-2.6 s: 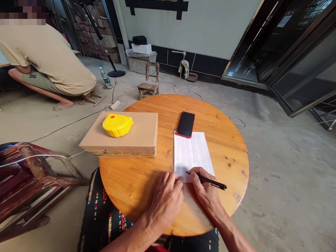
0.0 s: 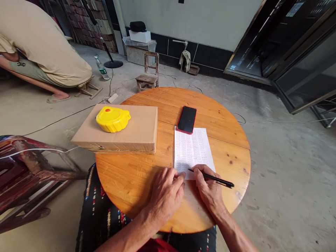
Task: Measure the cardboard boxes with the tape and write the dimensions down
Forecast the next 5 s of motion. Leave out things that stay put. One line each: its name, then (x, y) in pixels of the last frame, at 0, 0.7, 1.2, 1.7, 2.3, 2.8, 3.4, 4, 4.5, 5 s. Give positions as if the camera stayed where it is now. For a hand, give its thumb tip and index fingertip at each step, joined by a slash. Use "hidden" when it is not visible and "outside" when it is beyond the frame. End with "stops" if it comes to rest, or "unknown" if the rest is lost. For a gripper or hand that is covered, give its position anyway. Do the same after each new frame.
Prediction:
black pen: (212, 178) (208, 178) (209, 178) (214, 177) (199, 159) stops
brown cardboard box: (119, 129) (119, 129) (119, 129) (119, 129) (119, 129) (119, 129) (119, 129) (119, 129) (119, 129) (124, 134)
left hand: (179, 182)/(186, 175) (180, 181)/(186, 176) (179, 182)/(186, 176) (180, 182)/(186, 177) (178, 183)/(184, 184) (178, 184)/(182, 190) (180, 198)/(186, 192) (178, 199)/(185, 192) (99, 188)/(106, 172) (85, 128)/(93, 121)
right hand: (196, 169)/(192, 173) (193, 169)/(190, 174) (193, 169)/(191, 175) (200, 166)/(197, 164) (214, 160)/(206, 148) (221, 155)/(213, 154) (217, 151)/(216, 149) (217, 152)/(215, 154) (232, 151)/(227, 147) (99, 130)/(110, 107)

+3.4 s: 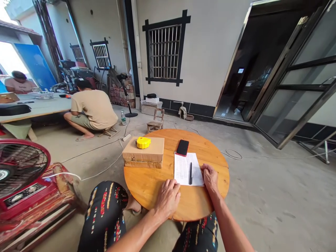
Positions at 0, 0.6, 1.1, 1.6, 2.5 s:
yellow tape measure: (143, 143) (143, 143) (143, 143) (141, 141) (176, 159)
brown cardboard box: (144, 152) (144, 152) (144, 152) (146, 151) (150, 158)
left hand: (177, 193)/(181, 189) (176, 193)/(181, 189) (138, 169)/(142, 162) (128, 146)/(129, 145) (131, 170)/(127, 166)
right hand: (201, 165)/(202, 165) (201, 165)/(201, 168) (207, 161)/(206, 160) (136, 147)/(141, 137) (178, 157)/(174, 154)

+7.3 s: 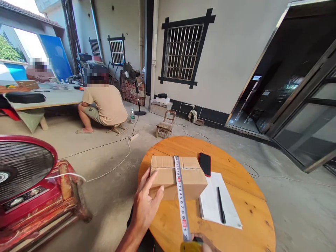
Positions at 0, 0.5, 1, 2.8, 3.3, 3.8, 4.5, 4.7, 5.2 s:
yellow tape measure: hidden hidden (216, 206) hidden hidden (193, 239) (168, 174) (172, 163) (172, 163)
brown cardboard box: (176, 177) (176, 177) (177, 177) (176, 183) (176, 179) (176, 179) (170, 179) (169, 179) (169, 168)
left hand: (158, 185)/(157, 171) (158, 185)/(157, 171) (158, 189)/(149, 174) (158, 195)/(155, 179) (150, 187)/(144, 169) (148, 181)/(137, 170) (159, 193)/(152, 174) (163, 194)/(157, 174) (159, 180)/(147, 162)

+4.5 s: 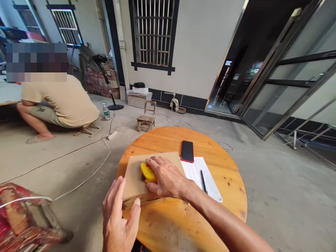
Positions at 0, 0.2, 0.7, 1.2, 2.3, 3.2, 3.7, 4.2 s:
black pen: (203, 182) (203, 182) (207, 188) (225, 178) (221, 195) (217, 195) stops
yellow tape measure: (149, 172) (143, 158) stops
brown cardboard box: (151, 178) (150, 177) (150, 163) stops
left hand: (137, 198)/(126, 179) (145, 195)/(133, 177) (138, 182)/(120, 165) (212, 211)/(223, 191) (198, 209)/(202, 206) (198, 207)/(202, 206) (195, 206)/(201, 206) (196, 206)/(202, 203)
right hand: (149, 186)/(145, 163) (165, 173)/(161, 163) (211, 187)/(206, 192) (225, 184)/(222, 184) (207, 192)/(205, 196) (204, 192)/(203, 197) stops

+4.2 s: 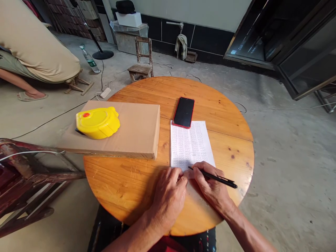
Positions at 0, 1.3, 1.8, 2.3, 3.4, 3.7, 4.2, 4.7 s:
black pen: (214, 177) (215, 176) (216, 177) (216, 177) (218, 175) (218, 175) (227, 175) (229, 179)
right hand: (195, 168)/(192, 173) (196, 167)/(194, 171) (198, 168)/(195, 173) (198, 169)/(196, 173) (199, 167)/(196, 170) (200, 167)/(196, 170) (206, 165)/(202, 168) (208, 168)/(204, 171)

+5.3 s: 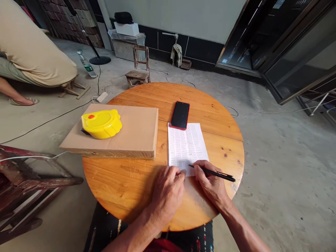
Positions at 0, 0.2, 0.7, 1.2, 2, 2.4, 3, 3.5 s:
black pen: (213, 172) (212, 173) (211, 173) (211, 174) (220, 176) (199, 159) stops
right hand: (196, 166)/(193, 169) (195, 166)/(192, 169) (195, 166)/(192, 169) (194, 166)/(192, 170) (203, 163)/(201, 162) (209, 155)/(198, 146) (223, 184)/(215, 175) (219, 183)/(210, 173)

